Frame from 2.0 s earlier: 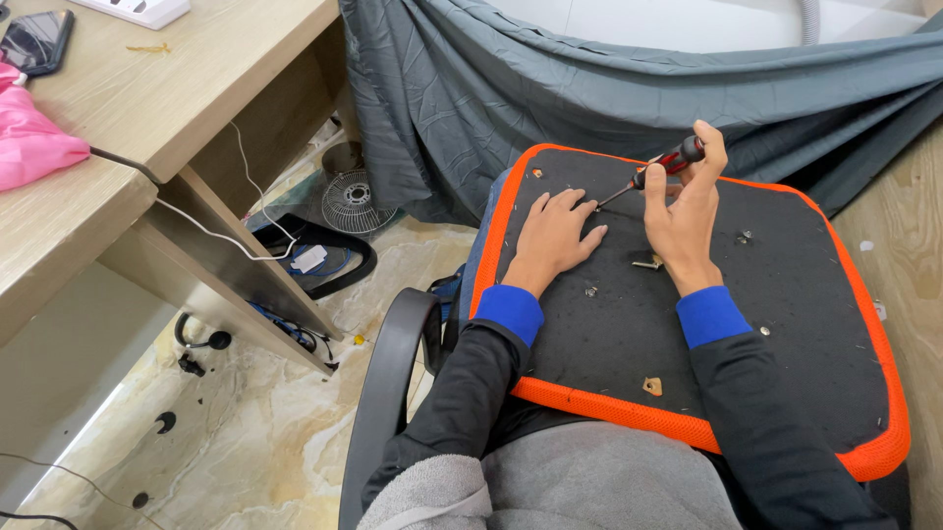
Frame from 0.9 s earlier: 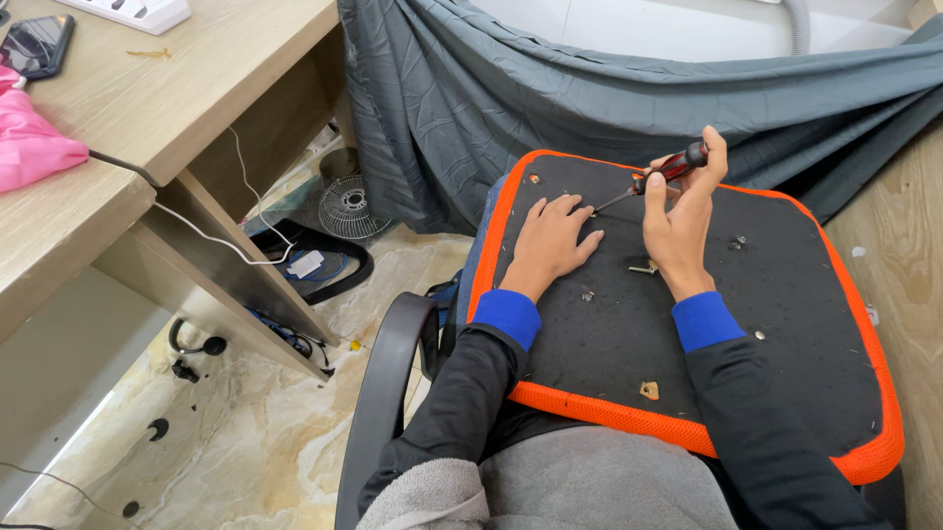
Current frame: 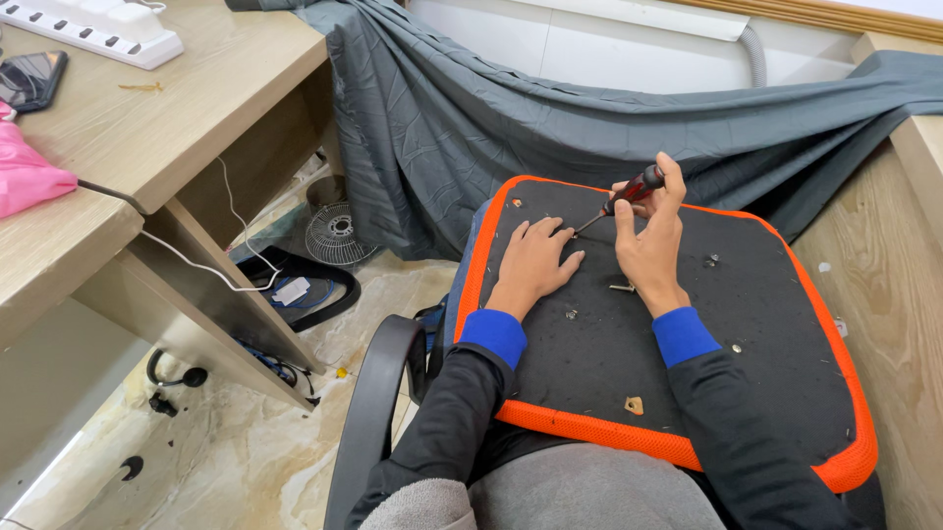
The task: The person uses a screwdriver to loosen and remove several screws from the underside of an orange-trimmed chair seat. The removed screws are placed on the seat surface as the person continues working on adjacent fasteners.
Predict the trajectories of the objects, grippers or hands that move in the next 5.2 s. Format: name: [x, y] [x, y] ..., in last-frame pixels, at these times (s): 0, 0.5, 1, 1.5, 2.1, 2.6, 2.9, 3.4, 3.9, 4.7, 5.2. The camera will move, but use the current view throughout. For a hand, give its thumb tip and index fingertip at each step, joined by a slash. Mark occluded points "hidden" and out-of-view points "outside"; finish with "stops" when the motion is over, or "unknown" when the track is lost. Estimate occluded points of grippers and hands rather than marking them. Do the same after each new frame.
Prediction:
red and black screwdriver: [625, 197] [628, 200] [627, 201] [632, 199] [630, 201] [626, 200] [626, 201] [628, 200] [629, 200] [645, 203] [633, 203]
right hand: [621, 200]/[662, 156] [622, 198]/[668, 160] [620, 199]/[666, 160] [630, 201]/[679, 155] [620, 202]/[664, 163] [621, 206]/[666, 166] [625, 202]/[666, 163] [624, 205]/[668, 165] [628, 203]/[671, 165] [643, 207]/[697, 173] [633, 210]/[680, 170]

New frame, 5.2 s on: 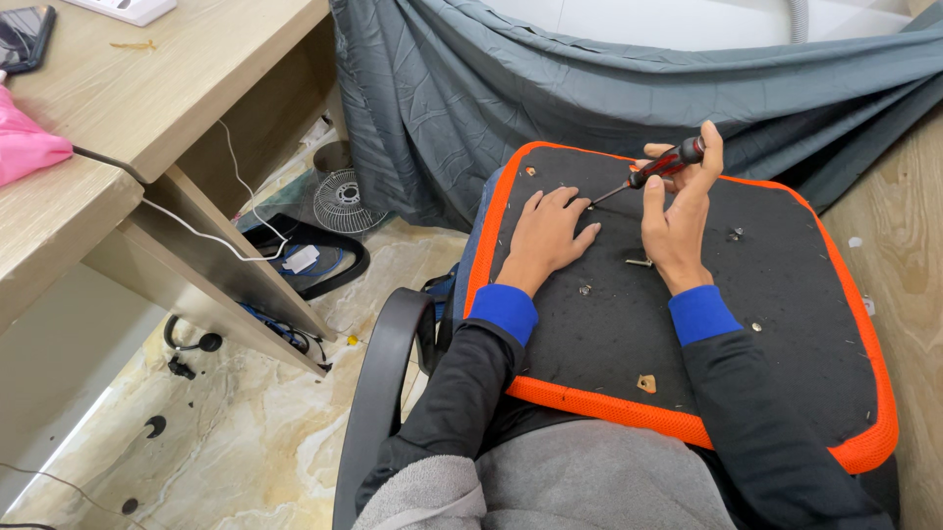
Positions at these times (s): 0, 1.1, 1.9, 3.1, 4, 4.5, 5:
left hand: [595, 228]/[583, 201] [594, 227]/[584, 199] [595, 226]/[583, 199] [596, 228]/[605, 185] [599, 225]/[558, 183] [598, 225]/[562, 184] unknown
right hand: [655, 177]/[710, 133] [646, 175]/[700, 131] [646, 178]/[702, 132] [642, 177]/[695, 133] [632, 173]/[688, 127] [640, 177]/[705, 130] [641, 177]/[697, 130]

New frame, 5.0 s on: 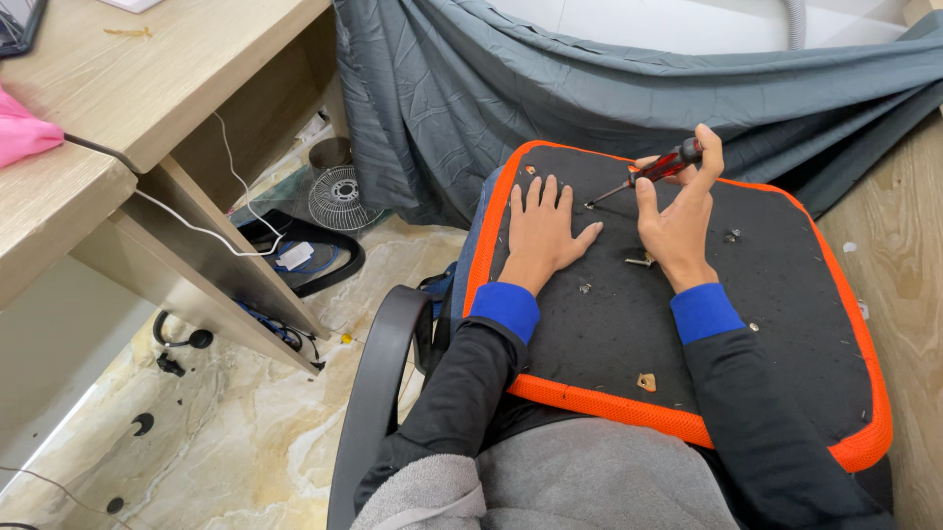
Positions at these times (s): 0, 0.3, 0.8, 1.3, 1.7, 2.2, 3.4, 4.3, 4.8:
red and black screwdriver: [654, 171] [657, 170] [656, 173] [677, 174] [661, 177] [656, 174] [655, 173] [836, 192] [845, 199]
right hand: [642, 178]/[700, 133] [645, 179]/[704, 135] [643, 181]/[708, 139] [669, 179]/[747, 142] [648, 183]/[713, 143] [652, 180]/[706, 138] [639, 182]/[706, 138] [813, 216]/[916, 192] [826, 224]/[926, 192]

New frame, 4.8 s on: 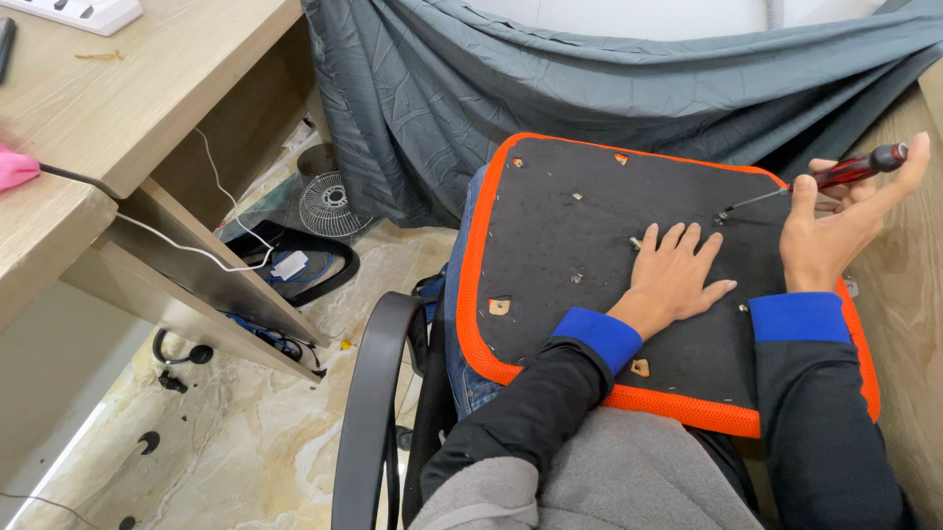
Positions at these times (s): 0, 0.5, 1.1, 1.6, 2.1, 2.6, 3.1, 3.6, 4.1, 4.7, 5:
left hand: [731, 285]/[715, 232] [743, 275]/[734, 236] stops
right hand: [811, 202]/[907, 165] [809, 200]/[895, 159] [813, 191]/[891, 140] [815, 178]/[890, 135] [800, 170]/[874, 134] [813, 178]/[876, 133] [812, 185]/[871, 136] [801, 187]/[861, 143] [809, 188]/[878, 144] [812, 187]/[863, 148] [813, 186]/[862, 144]

